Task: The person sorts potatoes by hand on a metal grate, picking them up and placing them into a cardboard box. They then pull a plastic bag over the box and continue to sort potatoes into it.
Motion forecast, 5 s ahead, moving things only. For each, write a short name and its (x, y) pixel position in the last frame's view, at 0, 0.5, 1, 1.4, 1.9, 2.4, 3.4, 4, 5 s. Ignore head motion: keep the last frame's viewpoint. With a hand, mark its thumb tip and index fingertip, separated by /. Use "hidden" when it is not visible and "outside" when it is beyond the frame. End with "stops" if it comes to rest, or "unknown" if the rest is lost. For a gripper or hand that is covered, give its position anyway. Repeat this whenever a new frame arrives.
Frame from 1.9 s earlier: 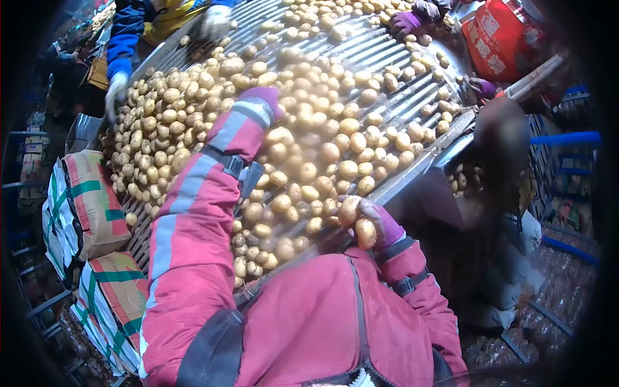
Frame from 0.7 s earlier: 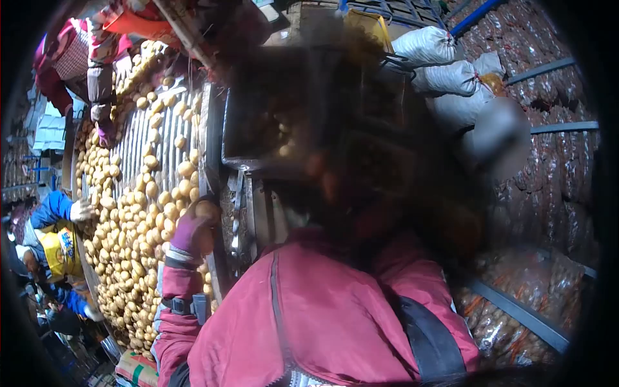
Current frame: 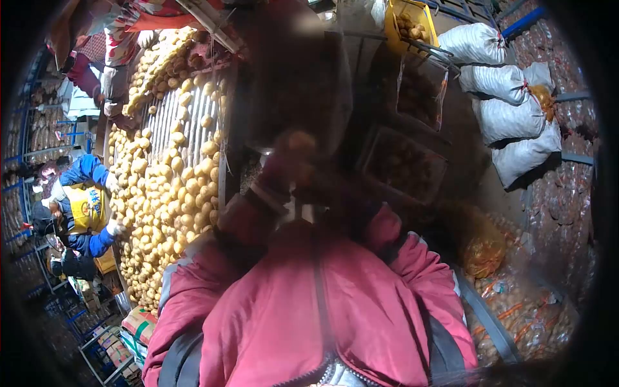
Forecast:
left hand: (309, 155)/(308, 140) (307, 157)/(311, 152) (289, 161)/(297, 161) (221, 236)/(229, 227) (214, 329)/(210, 326) (224, 335)/(224, 333) (165, 230)/(161, 231) (202, 332)/(203, 332) (157, 292)/(153, 291)
right hand: (318, 182)/(309, 164) (367, 152)/(362, 134) (312, 137)/(308, 124) (281, 152)/(280, 149) (213, 282)/(213, 279) (231, 355)/(228, 352) (202, 238)/(199, 238) (182, 294)/(184, 291) (156, 263)/(158, 254)

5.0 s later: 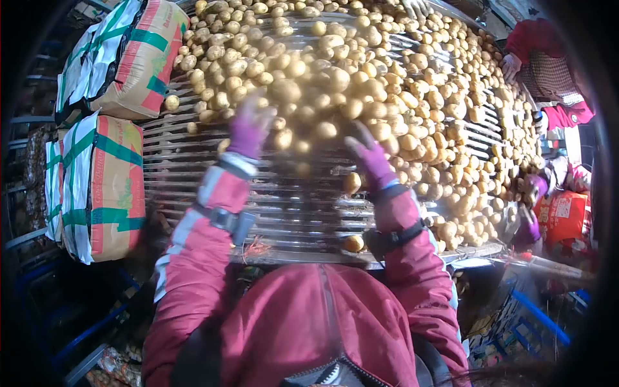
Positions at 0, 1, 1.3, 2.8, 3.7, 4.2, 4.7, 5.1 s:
left hand: (266, 111)/(257, 91) (267, 109)/(259, 92) (274, 117)/(263, 100) (454, 118)/(458, 94) (420, 105)/(418, 76) (393, 133)/(394, 108) (384, 163)/(384, 140) (368, 124)/(366, 108)
right hand: (348, 140)/(350, 129) (288, 175)/(284, 162) (297, 170)/(299, 148) (425, 139)/(422, 130) (470, 154)/(460, 143) (459, 161)/(449, 150) (449, 170)/(435, 160) (438, 177)/(425, 168)

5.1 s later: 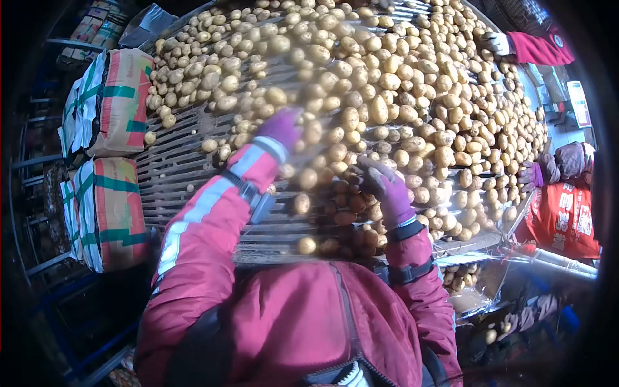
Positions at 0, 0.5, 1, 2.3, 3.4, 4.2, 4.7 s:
handful of small potatoes: hidden hidden (367, 214) (384, 224) (399, 219) (397, 223) (409, 219)
left hand: (302, 126)/(300, 110) (310, 123)/(306, 113) (365, 152)/(369, 145) (362, 128)/(362, 123) (400, 98)/(404, 88) (396, 103)/(397, 90) (410, 130)/(406, 117)
right hand: (375, 171)/(364, 162) (355, 176)/(341, 171) (363, 208)/(353, 199) (396, 211)/(376, 205) (408, 209)/(394, 199) (404, 209)/(390, 205) (426, 206)/(403, 195)

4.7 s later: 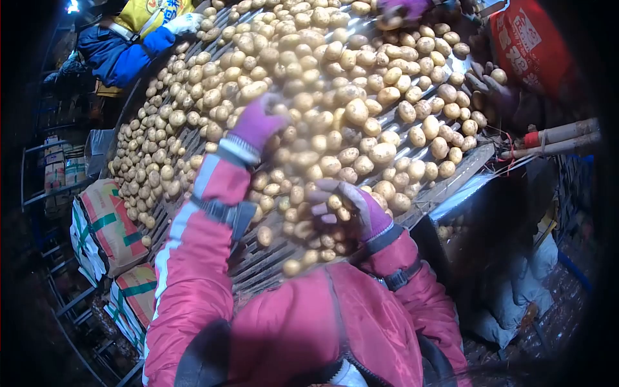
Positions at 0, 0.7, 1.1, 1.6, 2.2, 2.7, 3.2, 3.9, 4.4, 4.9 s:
handful of small potatoes: (339, 207) (343, 209) (353, 214) (359, 237) (316, 277) (377, 301) (458, 303) (445, 289) (451, 288) hidden
left hand: (292, 119)/(286, 109) (317, 97)/(326, 81) (324, 93)/(328, 87) (300, 138)/(298, 130) (304, 273)/(309, 263) (274, 240)/(266, 219) (269, 225)/(255, 205) (273, 227)/(256, 204) stops
right hand: (345, 184)/(322, 186) (353, 183)/(324, 189) (363, 185)/(332, 187) (371, 213)/(340, 207) (320, 258)/(306, 251) (396, 293)/(375, 282) (475, 299)/(466, 289) (462, 279)/(449, 271) (468, 278)/(456, 272) (527, 262)/(519, 251)

